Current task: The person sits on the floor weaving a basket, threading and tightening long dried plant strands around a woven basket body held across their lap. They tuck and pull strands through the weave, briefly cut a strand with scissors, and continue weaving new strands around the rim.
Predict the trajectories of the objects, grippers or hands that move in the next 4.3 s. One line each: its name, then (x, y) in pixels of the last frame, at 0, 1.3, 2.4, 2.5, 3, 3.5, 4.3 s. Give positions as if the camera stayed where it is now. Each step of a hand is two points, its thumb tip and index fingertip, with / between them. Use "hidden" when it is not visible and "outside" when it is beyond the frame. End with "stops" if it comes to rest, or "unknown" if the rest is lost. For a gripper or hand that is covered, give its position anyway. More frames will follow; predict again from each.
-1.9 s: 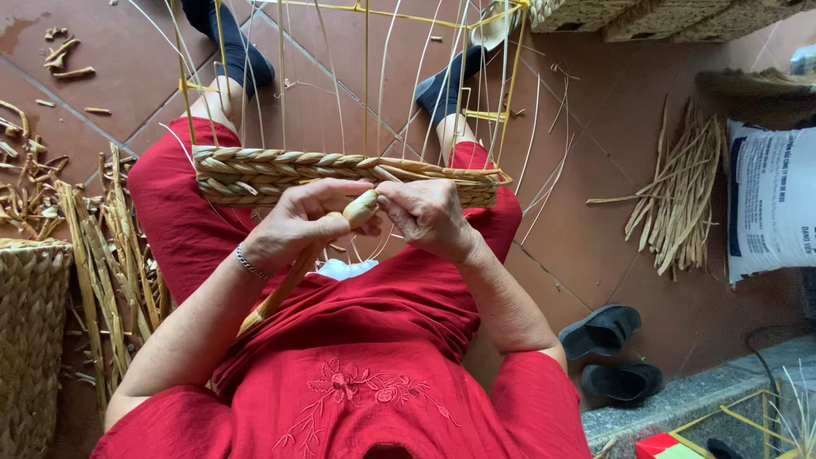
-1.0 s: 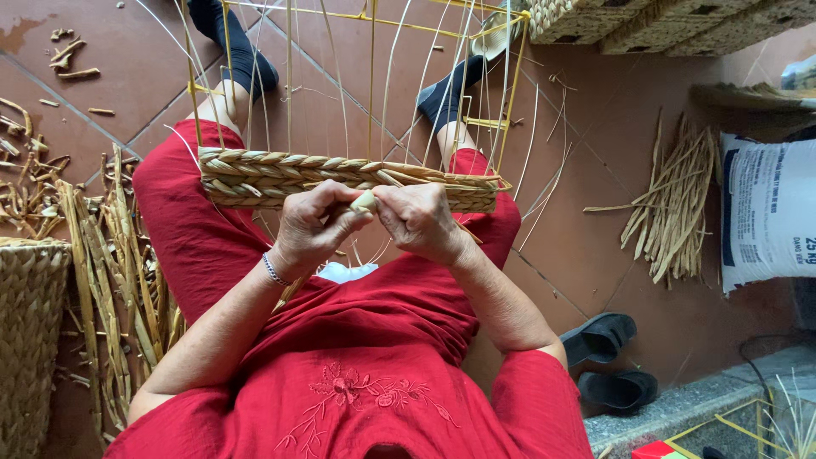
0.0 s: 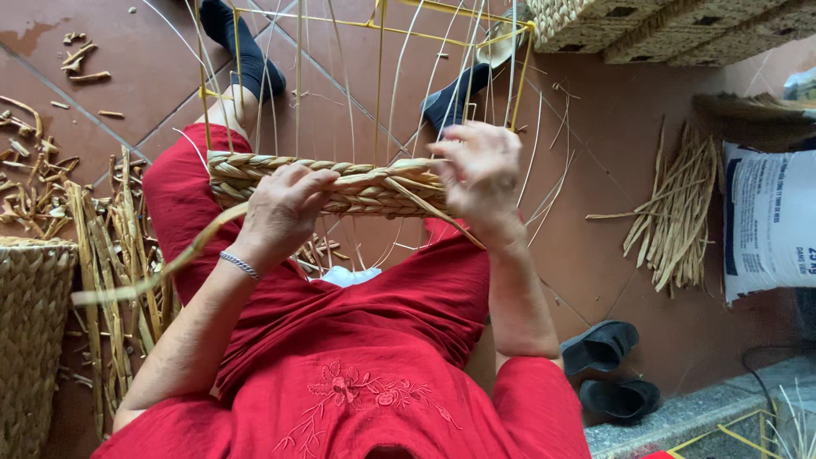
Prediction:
long dried plant strand: (227, 217) (334, 195) (257, 260) (258, 254) (305, 198) (299, 193) (296, 211)
left hand: (327, 195)/(333, 177) (325, 208)/(311, 186) (361, 230)/(355, 201) (357, 225)/(354, 206) (316, 207)/(313, 188) (289, 201)/(294, 178) (404, 202)/(398, 177)
right hand: (438, 165)/(439, 148) (376, 204)/(368, 190) (368, 211)/(362, 206) (366, 215)/(360, 211) (405, 208)/(413, 194) (424, 189)/(419, 195) (439, 179)/(434, 170)

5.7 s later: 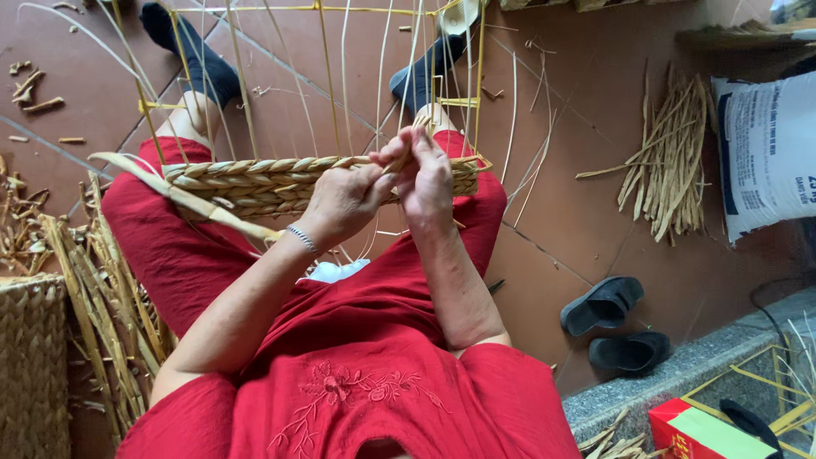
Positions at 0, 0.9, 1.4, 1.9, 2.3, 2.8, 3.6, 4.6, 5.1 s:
partly woven basket on yellow wire frame: (310, 173) (310, 173) (310, 173) (325, 182) (317, 177) (319, 173) (321, 180) stops
long dried plant strand: (255, 231) (499, 170) (537, 186) (477, 166) (431, 152) (493, 185) (490, 196) (497, 198) (435, 179)
left hand: (390, 179)/(374, 189) (390, 242)/(370, 245) (312, 259)/(308, 254) (337, 163)/(329, 136) (363, 192)/(370, 165) (348, 211)/(363, 194) (346, 171)/(338, 166) (350, 173)/(366, 153) (376, 189)/(377, 172)
right hand: (423, 127)/(405, 133) (681, 62)/(660, 54) (807, 94)/(784, 85) unknown

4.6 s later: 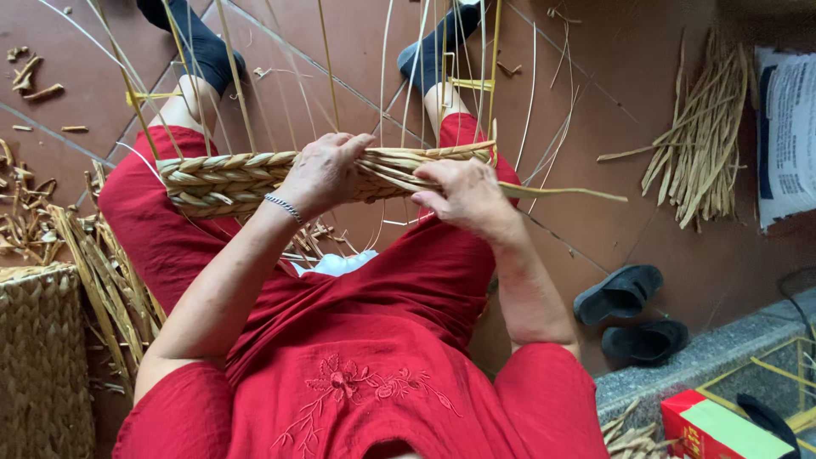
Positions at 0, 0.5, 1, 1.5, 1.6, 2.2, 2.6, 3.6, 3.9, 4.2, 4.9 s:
long dried plant strand: (510, 190) (445, 169) (477, 177) (491, 182) (494, 184) (502, 183) (517, 188) (470, 192) (475, 195) (512, 191) (446, 216)
left hand: (356, 162)/(372, 140) (383, 178)/(383, 160) (365, 141)/(360, 131) (359, 137)/(347, 130) (361, 138)/(351, 127) (363, 134)/(353, 120) (381, 152)/(385, 135) (380, 159)/(373, 152) (377, 157)/(375, 148) (368, 161)/(371, 155) (377, 137)/(366, 101)
right hand: (415, 196)/(422, 176) (448, 189)/(463, 179) (630, 95)/(697, 43) (390, 102)/(387, 81) (379, 87)/(385, 53) (386, 84)/(386, 76) (391, 124)/(379, 110) (543, 146)/(557, 137) (546, 147)/(570, 116) (388, 141)/(406, 135) (429, 164)/(435, 162)

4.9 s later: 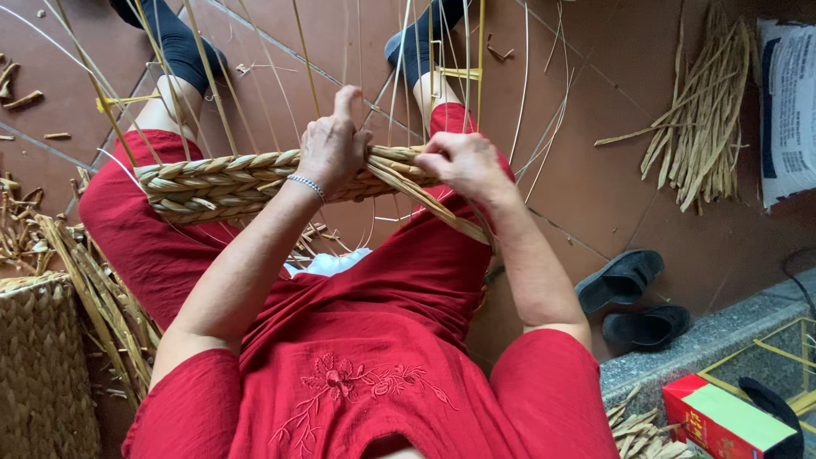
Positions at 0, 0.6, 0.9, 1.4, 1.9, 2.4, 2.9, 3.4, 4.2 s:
long dried plant strand: (440, 210) (438, 199) (475, 154) (546, 78) (557, 100) (517, 158) (502, 156) (497, 154) (484, 147)
left hand: (366, 132)/(353, 95) (370, 135)/(374, 127) (378, 135)/(389, 125) (377, 159)/(391, 146) (395, 147)/(384, 139) (379, 153)/(377, 146) (379, 154)/(376, 148) (369, 95)/(380, 95) (383, 133)/(365, 69)
right hand: (420, 158)/(426, 155) (449, 215)/(455, 197) (472, 154)/(479, 148) (432, 92)/(430, 80) (455, 106)/(476, 99) (411, 144)/(457, 113) (398, 137)/(426, 130) (486, 174)/(488, 165) (428, 171)/(418, 151)

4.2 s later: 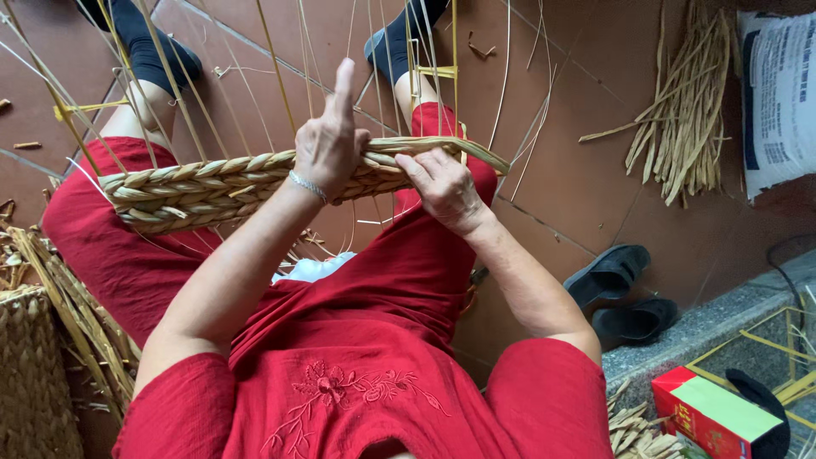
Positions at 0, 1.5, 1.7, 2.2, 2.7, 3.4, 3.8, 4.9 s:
long dried plant strand: (465, 147) (463, 170) (419, 160) (464, 183) (461, 183) (462, 183) (459, 183) (435, 174)
left hand: (363, 135)/(342, 71) (381, 160)/(383, 151) (376, 161)/(371, 155) (376, 120)/(378, 114) (404, 123)/(383, 122) (351, 124)/(361, 109) (366, 110)/(363, 101) (381, 129)/(379, 122)
right hand: (409, 173)/(398, 153) (399, 138)/(422, 130) (393, 142)/(417, 135) (488, 163)/(488, 167) (536, 157)/(544, 163) (543, 165)/(550, 174) (559, 197)/(575, 184) (443, 186)/(453, 177)

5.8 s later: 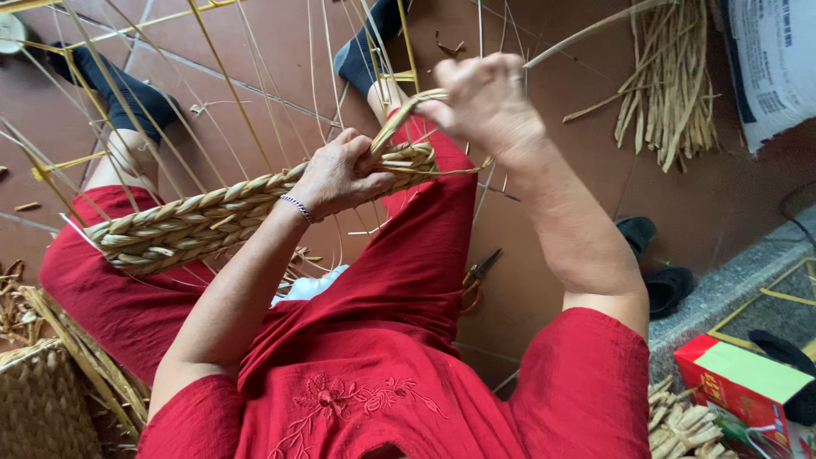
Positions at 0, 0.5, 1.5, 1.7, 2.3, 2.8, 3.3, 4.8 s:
long dried plant strand: (440, 96) (441, 94) (378, 87) (378, 85) (431, 91) (454, 103) (458, 128) (443, 133)
left hand: (384, 181)/(365, 165) (371, 161)/(377, 143) (364, 142)/(354, 137) (358, 139)/(351, 137) (379, 155)/(374, 151) (373, 151)/(375, 136) (370, 161)/(366, 153) (378, 133)/(382, 128)
right hand: (421, 113)/(453, 89) (404, 113)/(445, 101) (382, 90)/(402, 71) (386, 93)/(404, 71) (413, 105)/(427, 92) (451, 115)/(450, 116) (375, 145)/(405, 125) (420, 173)/(423, 163)

